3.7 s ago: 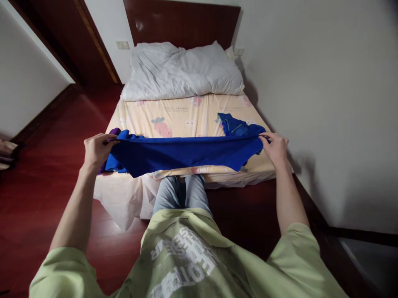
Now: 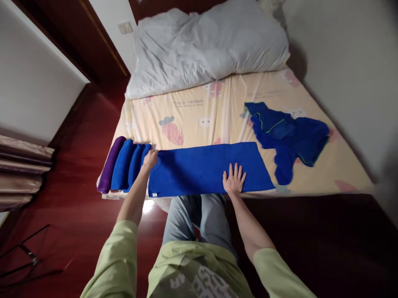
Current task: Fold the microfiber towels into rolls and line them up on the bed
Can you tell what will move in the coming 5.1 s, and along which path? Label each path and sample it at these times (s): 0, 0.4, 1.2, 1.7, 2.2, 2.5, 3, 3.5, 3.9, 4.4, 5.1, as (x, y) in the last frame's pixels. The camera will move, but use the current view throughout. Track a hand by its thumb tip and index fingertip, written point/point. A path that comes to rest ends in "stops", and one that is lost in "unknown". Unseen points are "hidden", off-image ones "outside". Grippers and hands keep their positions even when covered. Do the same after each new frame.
left hand: (156, 155)/(159, 151) (154, 147)/(156, 146) (170, 171)/(165, 163) (170, 171)/(164, 163) (169, 172)/(164, 163) (170, 171)/(165, 162) (170, 172)/(165, 163) (170, 172)/(165, 163) (172, 193)/(171, 182) (183, 227)/(184, 216) (184, 228)/(185, 217)
right hand: (226, 173)/(231, 164) (227, 171)/(232, 162) (226, 169)/(232, 161) (226, 169)/(231, 160) (223, 154)/(231, 146) (225, 146)/(236, 142) (243, 147)/(252, 141) (247, 156)/(253, 148) (223, 183)/(222, 175) (205, 207)/(203, 200) (209, 203)/(208, 199)

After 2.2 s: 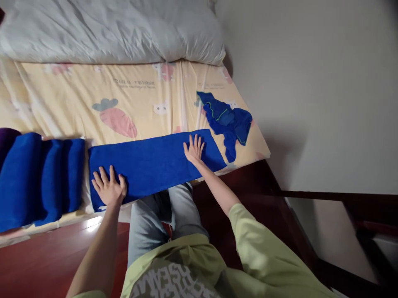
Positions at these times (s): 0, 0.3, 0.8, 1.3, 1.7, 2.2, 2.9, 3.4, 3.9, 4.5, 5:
blue microfiber towel: (157, 164) (157, 164) (157, 164) (157, 164) (157, 164) (157, 164) (157, 164) (157, 164) (157, 164) (157, 164) (169, 160)
left hand: (122, 176)/(112, 166) (123, 175)/(113, 165) (123, 176)/(113, 166) (124, 177)/(113, 166) (132, 203)/(128, 188) (152, 236)/(151, 223) (153, 237)/(153, 224) (151, 204)/(156, 200) (162, 147)/(165, 144) (166, 140)/(164, 139) (168, 132)/(164, 131)
right hand: (185, 145)/(191, 137) (185, 137)/(194, 132) (200, 136)/(207, 131) (205, 145)/(208, 137) (191, 174)/(188, 167) (174, 204)/(171, 198) (179, 199)/(176, 195) (177, 194)/(176, 193) (174, 190)/(173, 191) stops

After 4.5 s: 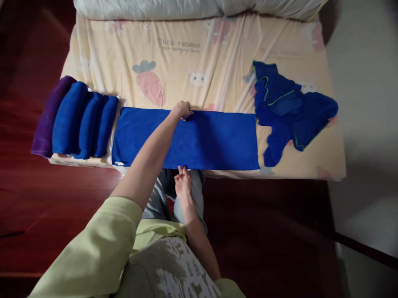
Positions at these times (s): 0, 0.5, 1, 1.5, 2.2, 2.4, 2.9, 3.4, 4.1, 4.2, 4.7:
blue microfiber towel: (187, 138) (188, 138) (187, 139) (187, 140) (192, 139) (193, 140) (183, 81) (102, 129) (145, 244) (153, 224) (138, 43)
left hand: (192, 115)/(190, 114) (195, 106)/(192, 104) (191, 107)/(190, 106) (188, 108)/(189, 106) (189, 95)/(191, 95) (186, 76)/(185, 75) unknown
right hand: (184, 168)/(182, 170) (184, 170)/(182, 169) (184, 170)/(181, 170) (184, 169)/(181, 170) (195, 174)/(192, 184) (219, 182)/(213, 187) unknown

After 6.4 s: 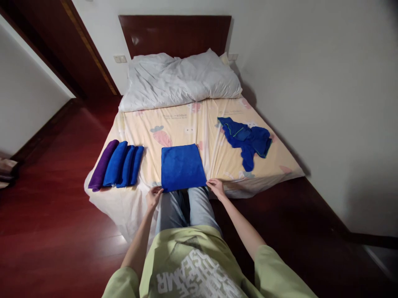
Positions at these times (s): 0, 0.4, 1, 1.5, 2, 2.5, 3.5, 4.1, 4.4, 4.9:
blue microfiber towel: (183, 167) (183, 167) (183, 169) (182, 169) (183, 171) (184, 170) (179, 156) stops
left hand: (163, 188)/(161, 187) (164, 188)/(163, 189) (163, 191)/(163, 192) (164, 161)/(163, 162) (166, 148)/(167, 148) (168, 151)/(167, 150) (171, 144)/(169, 137) (169, 175)/(168, 166) (162, 174)/(163, 167) (159, 175)/(162, 168)
right hand: (206, 183)/(208, 182) (204, 183)/(206, 181) (207, 184)/(208, 185) (199, 159)/(198, 157) (195, 146)/(195, 146) (195, 144)/(196, 144) (184, 145)/(183, 139) (196, 172)/(193, 164) (201, 170)/(198, 163) (203, 168)/(199, 164)

